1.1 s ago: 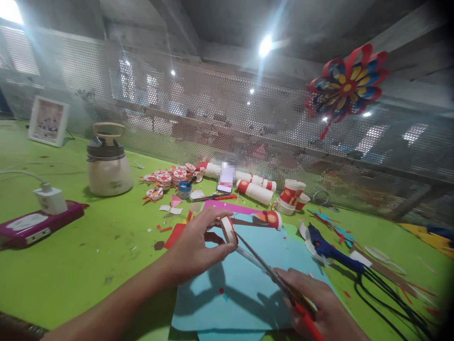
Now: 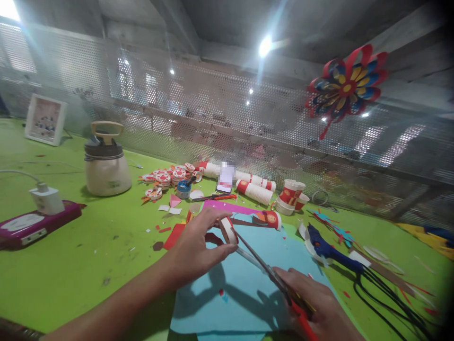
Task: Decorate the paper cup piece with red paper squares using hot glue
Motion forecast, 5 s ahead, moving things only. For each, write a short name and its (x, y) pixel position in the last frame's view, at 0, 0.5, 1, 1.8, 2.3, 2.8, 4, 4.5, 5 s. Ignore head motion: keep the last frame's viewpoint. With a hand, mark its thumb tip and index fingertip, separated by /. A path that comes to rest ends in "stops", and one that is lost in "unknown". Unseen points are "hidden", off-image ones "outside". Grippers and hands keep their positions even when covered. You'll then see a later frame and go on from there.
white paper cup base with red squares: (228, 232) (227, 231) (228, 234) (229, 230) (226, 235) (224, 239) (227, 246) stops
large scissors with red and yellow handles: (279, 281) (278, 283) (281, 286) (284, 281) (283, 289) (282, 297) hidden (286, 303) (287, 306)
left hand: (234, 245)/(235, 219) (234, 244)/(235, 216) (235, 246)/(238, 216) (233, 240)/(238, 214) (223, 226)/(242, 234) (223, 227)/(236, 241) (225, 232)/(240, 248) (225, 231)/(239, 248) (227, 236)/(238, 252)
right hand: (283, 302)/(266, 280) (281, 304)/(265, 280) (291, 310)/(271, 282) (290, 305)/(271, 283) unknown

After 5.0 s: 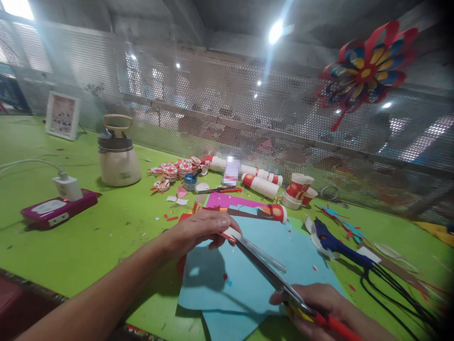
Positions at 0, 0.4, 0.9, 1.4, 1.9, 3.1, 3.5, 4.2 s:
white paper cup base with red squares: (230, 234) (229, 229) (231, 218) (233, 220) (231, 217) (233, 220) stops
large scissors with red and yellow handles: (289, 294) (290, 291) (287, 284) (286, 282) (284, 274) (284, 278) (285, 281) (285, 282)
left hand: (230, 223)/(241, 239) (230, 220)/(239, 231) (230, 214)/(240, 214) (234, 224)/(242, 214) (237, 222)/(236, 213) (238, 228)/(239, 217) stops
right hand: (293, 322)/(279, 303) (288, 317)/(277, 305) (295, 308)/(276, 287) (294, 298)/(273, 275) (293, 297)/(273, 280) (293, 302)/(275, 275) (290, 301)/(271, 281) (289, 301)/(271, 280)

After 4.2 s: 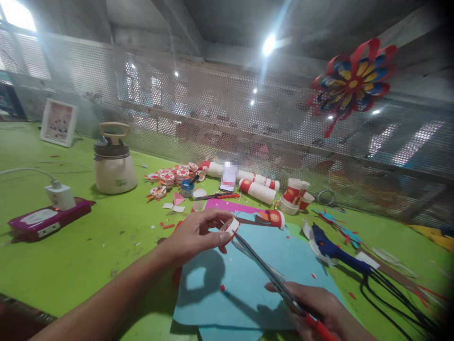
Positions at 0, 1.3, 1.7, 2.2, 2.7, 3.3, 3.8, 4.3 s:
large scissors with red and yellow handles: (284, 292) (279, 277) (280, 273) (281, 273) (282, 277) stops
left hand: (235, 235)/(237, 226) (231, 236)/(236, 205) (230, 237)/(234, 213) (228, 242)/(233, 212) (231, 245)/(236, 207) (232, 243)/(236, 206) (232, 241)/(236, 206) (231, 239)/(235, 207)
right hand: (289, 312)/(270, 289) (286, 297)/(270, 268) (297, 291)/(275, 258) (302, 287)/(280, 260) (298, 289)/(276, 261) (293, 298)/(275, 266) (291, 299)/(275, 267) (291, 307)/(273, 268)

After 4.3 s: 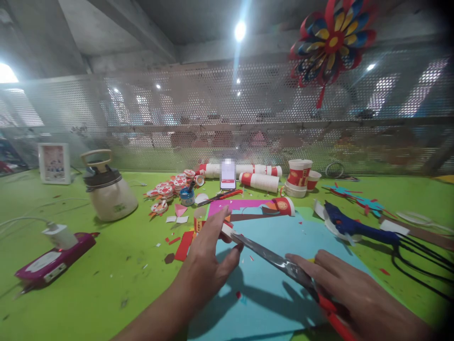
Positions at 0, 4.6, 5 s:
large scissors with red and yellow handles: (297, 273) (313, 287) (304, 272)
left hand: (234, 243)/(231, 208) (225, 255)/(228, 223) (229, 250)/(231, 212)
right hand: (317, 301)/(288, 263) (330, 313)/(306, 291) (317, 299)/(295, 266)

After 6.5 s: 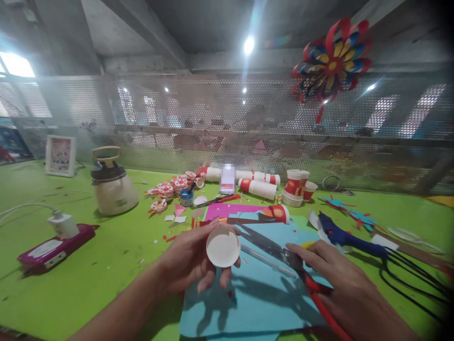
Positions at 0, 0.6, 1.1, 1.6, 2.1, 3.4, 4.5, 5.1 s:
white paper cup base with red squares: (223, 246) (224, 249) (225, 249) (224, 248) (224, 249) (224, 249) (222, 247) (227, 235)
large scissors with red and yellow handles: (293, 260) (289, 266) (291, 268) (292, 267) (290, 267) (290, 270) (297, 259) (295, 275)
left hand: (219, 221)/(238, 235) (223, 223)/(238, 244) (224, 225)/(237, 246) (223, 225)/(239, 246) (223, 226)/(236, 245) (225, 226)/(234, 245) (223, 228)/(236, 242) (230, 234)/(237, 223)
right hand: (315, 272)/(288, 250) (308, 279)/(283, 259) (313, 283)/(282, 262) (311, 276)/(284, 258) (308, 278)/(284, 258) (313, 282)/(284, 263) (307, 272)/(287, 255) (306, 296)/(284, 272)

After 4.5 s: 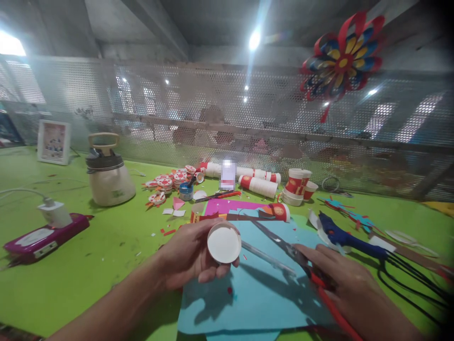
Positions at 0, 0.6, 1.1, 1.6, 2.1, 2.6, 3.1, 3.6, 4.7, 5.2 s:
white paper cup base with red squares: (224, 242) (231, 230) (230, 230) (228, 229) (229, 230) (240, 246) (251, 267) (248, 264) (237, 241) (221, 216)
large scissors with red and yellow handles: (299, 257) (297, 273) (297, 273) (297, 274) (297, 275) (313, 252) (281, 253) (280, 247) (297, 257) hidden
left hand: (226, 223)/(239, 237) (234, 229)/(240, 219) (235, 232)/(243, 217) (231, 232)/(240, 215) (232, 238)/(238, 214) (244, 259)/(250, 234) (256, 282)/(264, 259) (255, 278)/(262, 256) (246, 253)/(249, 224) (229, 229)/(227, 199)
right hand: (309, 270)/(289, 253) (307, 294)/(285, 270) unknown

